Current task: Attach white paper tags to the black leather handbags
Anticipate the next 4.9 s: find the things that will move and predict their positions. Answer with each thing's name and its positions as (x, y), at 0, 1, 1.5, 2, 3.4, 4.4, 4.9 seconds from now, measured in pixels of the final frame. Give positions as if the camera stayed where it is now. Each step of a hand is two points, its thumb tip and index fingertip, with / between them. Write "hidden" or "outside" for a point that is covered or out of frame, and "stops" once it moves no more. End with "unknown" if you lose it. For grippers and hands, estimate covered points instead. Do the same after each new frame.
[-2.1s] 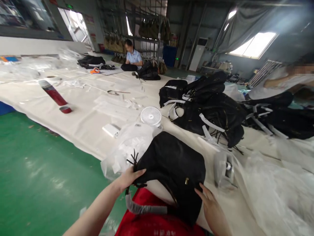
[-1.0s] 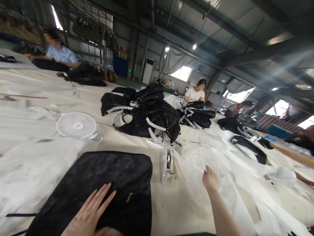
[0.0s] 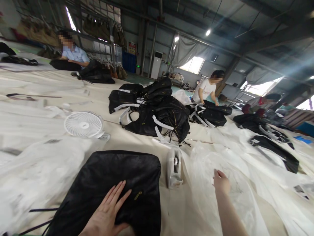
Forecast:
small white paper tag: (215, 173) (131, 202) (133, 203) (135, 201) (134, 203) stops
left hand: (125, 219)/(131, 191) (127, 201)/(130, 204) (137, 202)/(134, 200) (137, 201)/(137, 204) (135, 206)/(135, 209) (129, 211)/(135, 206) (134, 203)/(132, 211)
right hand: (214, 169)/(213, 171) (138, 205)/(133, 200) (141, 202)/(141, 194) (146, 200)/(144, 193) (135, 205)/(135, 207) (132, 201)/(135, 211) (146, 196)/(145, 200)

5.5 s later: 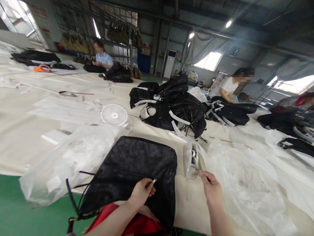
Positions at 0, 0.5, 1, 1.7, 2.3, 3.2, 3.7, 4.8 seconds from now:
small white paper tag: (154, 181) (153, 184) (153, 183) (153, 187) (154, 188) (154, 186) (154, 188) hidden
left hand: (157, 183)/(155, 186) (150, 186)/(152, 189) (149, 187)/(151, 179) (153, 186)/(154, 189) (151, 191)/(155, 190) (151, 191)/(156, 188) (151, 191)/(156, 190) (148, 177)/(159, 175)
right hand: (200, 173)/(199, 174) (194, 182)/(194, 185) (154, 185)/(155, 190) (152, 188)/(152, 192) (155, 189)/(155, 193) (154, 188)/(154, 194) (154, 187)/(155, 195) (144, 187)/(145, 179)

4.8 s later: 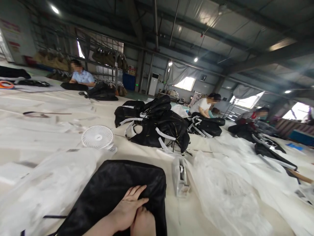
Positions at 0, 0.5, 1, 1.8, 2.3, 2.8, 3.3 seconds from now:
black leather handbag: (123, 193) (128, 197) (131, 196) (130, 197) (131, 196) (128, 197) (121, 201)
left hand: (138, 205)/(150, 201) (145, 204)/(145, 203) (143, 208)/(142, 209) (144, 208)/(143, 206) (144, 207)/(143, 203) (134, 230)/(133, 191) unknown
right hand: (133, 221)/(133, 210) (146, 213)/(143, 214) (147, 207)/(150, 212) (149, 216)/(148, 219) (149, 217)/(148, 219) (147, 215)/(147, 212) (140, 213)/(137, 216)

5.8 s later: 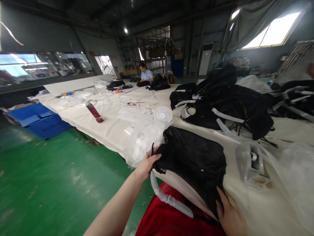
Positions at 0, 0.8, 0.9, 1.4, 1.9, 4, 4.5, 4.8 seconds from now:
black leather handbag: (191, 164) (191, 155) (189, 153) (187, 149) (187, 148) (190, 149) stops
left hand: (163, 155)/(166, 148) (203, 178)/(208, 171) (201, 180)/(203, 167) (207, 172)/(203, 157) (216, 182)/(202, 154) unknown
right hand: (217, 200)/(216, 185) (222, 184)/(223, 177) (221, 178)/(221, 171) (212, 195)/(209, 192) (209, 196)/(208, 200) unknown

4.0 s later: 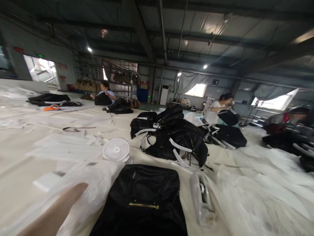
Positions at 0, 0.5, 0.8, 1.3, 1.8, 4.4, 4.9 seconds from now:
long white paper strip: hidden hidden (59, 226) outside outside outside outside

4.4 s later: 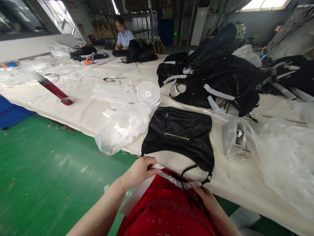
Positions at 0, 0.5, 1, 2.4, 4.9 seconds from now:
long white paper strip: (141, 188) (146, 187) (160, 171) (159, 189) (153, 172)
left hand: (160, 170)/(153, 172) (157, 163)/(151, 170) (163, 172)/(161, 174) (173, 183)/(173, 183) (188, 173)/(187, 172)

